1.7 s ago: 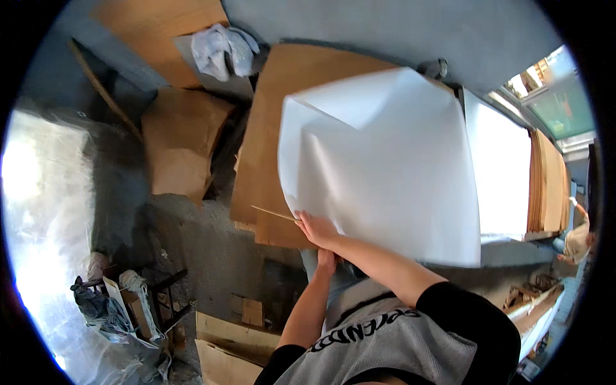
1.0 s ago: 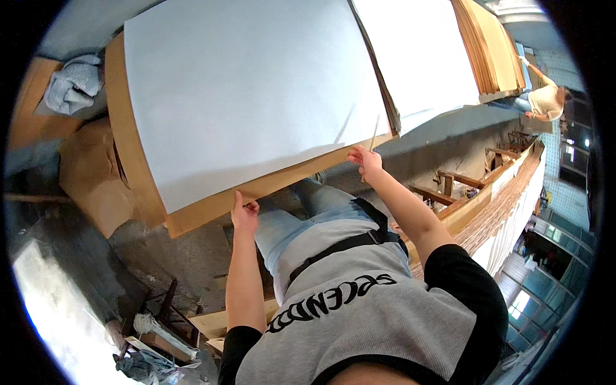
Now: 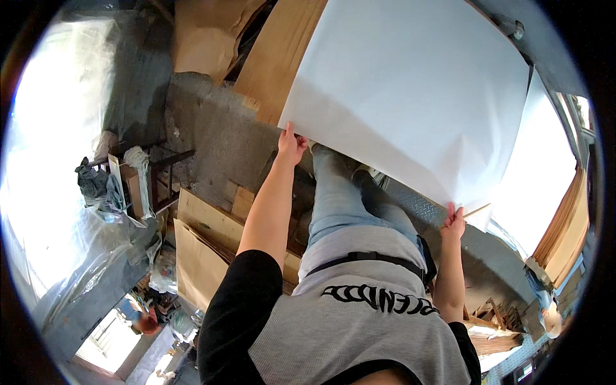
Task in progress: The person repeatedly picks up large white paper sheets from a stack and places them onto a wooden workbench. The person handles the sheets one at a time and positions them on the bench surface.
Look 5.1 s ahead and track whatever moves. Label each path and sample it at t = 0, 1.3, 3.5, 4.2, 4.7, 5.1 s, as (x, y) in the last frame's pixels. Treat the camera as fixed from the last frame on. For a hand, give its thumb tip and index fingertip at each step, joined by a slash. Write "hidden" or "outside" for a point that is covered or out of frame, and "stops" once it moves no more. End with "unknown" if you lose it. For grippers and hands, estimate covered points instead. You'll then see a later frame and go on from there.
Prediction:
large white paper sheet: (409, 101) (402, 96) hidden (331, 358) (339, 341) (336, 338)
bunch of brown paper sheets: (284, 63) (289, 27) outside (385, 384) (397, 375) (399, 375)
thin wooden stick: (474, 212) (443, 207) hidden (311, 328) (313, 319) (316, 321)
right hand: (462, 207)/(458, 210) (433, 208)/(423, 211) outside (317, 335)/(313, 325) (319, 324)/(318, 314) (320, 326)/(317, 317)

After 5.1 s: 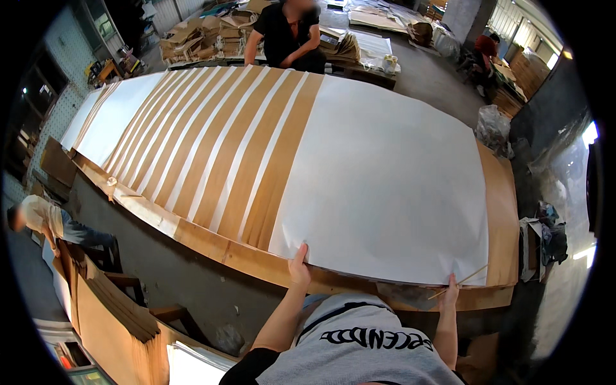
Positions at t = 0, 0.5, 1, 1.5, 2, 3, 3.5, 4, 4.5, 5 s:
large white paper sheet: (387, 181) (383, 187) (382, 185) (380, 184) (383, 199) (389, 196) (388, 194) (390, 192) (435, 197) (435, 197)
bunch of brown paper sheets: (285, 159) (280, 174) (276, 176) (279, 170) (285, 183) (304, 170) (320, 160) (320, 160) hidden hidden
thin wooden stick: (460, 281) (464, 281) (465, 281) (464, 281) (460, 282) (455, 293) (461, 292) (465, 300) (453, 347) outside
left hand: (303, 246)/(301, 237) (263, 243)/(266, 247) (261, 241)/(264, 247) (260, 241)/(264, 251) (315, 263)/(316, 259) (311, 264)/(313, 262) (308, 264)/(309, 263) (304, 258)/(305, 256) (437, 306)/(435, 307) (461, 344)/(459, 344)
right hand: (455, 274)/(451, 270) (460, 272)/(457, 271) (460, 272)/(458, 268) (458, 273)/(455, 269) (455, 274)/(451, 272) (459, 283)/(452, 284) (455, 298)/(450, 299) (459, 315)/(453, 314) (443, 357)/(440, 356) outside

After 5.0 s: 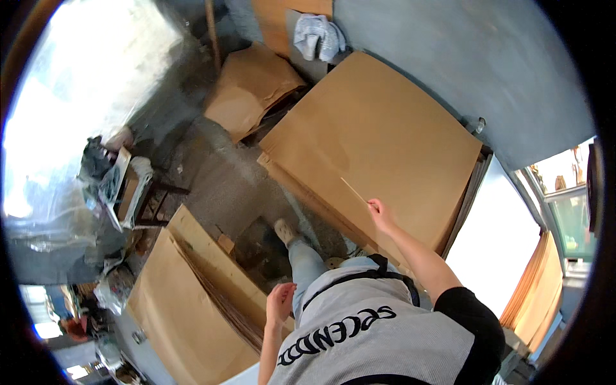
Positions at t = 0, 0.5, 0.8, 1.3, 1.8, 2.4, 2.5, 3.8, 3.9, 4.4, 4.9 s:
thin wooden stick: (355, 192) (332, 109) (341, 121) (347, 120) (354, 126) (337, 111) (346, 120) (416, 255) (410, 255) (427, 270) (444, 258)
bunch of brown paper sheets: (375, 149) (375, 149) (375, 149) (377, 130) (378, 136) (375, 128) (377, 132) (381, 172) (381, 176) (403, 182) (392, 176)
left hand: (294, 288)/(295, 286) (265, 169)/(268, 169) (255, 164)/(257, 166) (264, 151)/(266, 155) (262, 154)/(264, 157) (288, 136)/(290, 139) (297, 128)/(298, 131) (313, 186)/(313, 193) (307, 186)/(307, 193) (296, 182)/(296, 187) (295, 180)/(294, 187)
right hand: (369, 206)/(370, 203) (344, 120)/(338, 116) (348, 130)/(345, 126) (353, 131)/(350, 125) (359, 135)/(355, 135) (349, 127)/(346, 122) (350, 133)/(349, 128) (419, 266)/(419, 264) (412, 275)/(412, 272) (420, 287)/(419, 288) (437, 271)/(435, 274)

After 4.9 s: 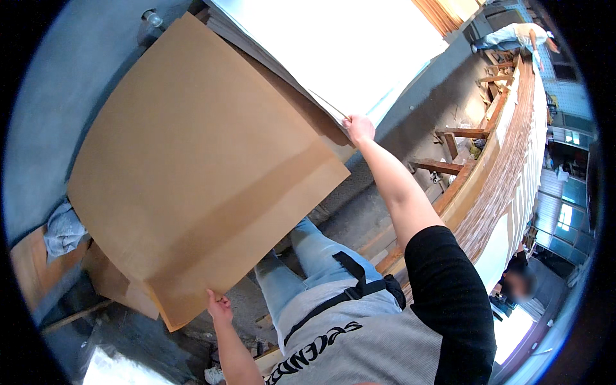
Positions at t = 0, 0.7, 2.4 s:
thin wooden stick: (329, 105) (346, 81) (328, 100)
right hand: (344, 121)/(348, 123) (351, 111)/(354, 107) (337, 122)/(339, 120)

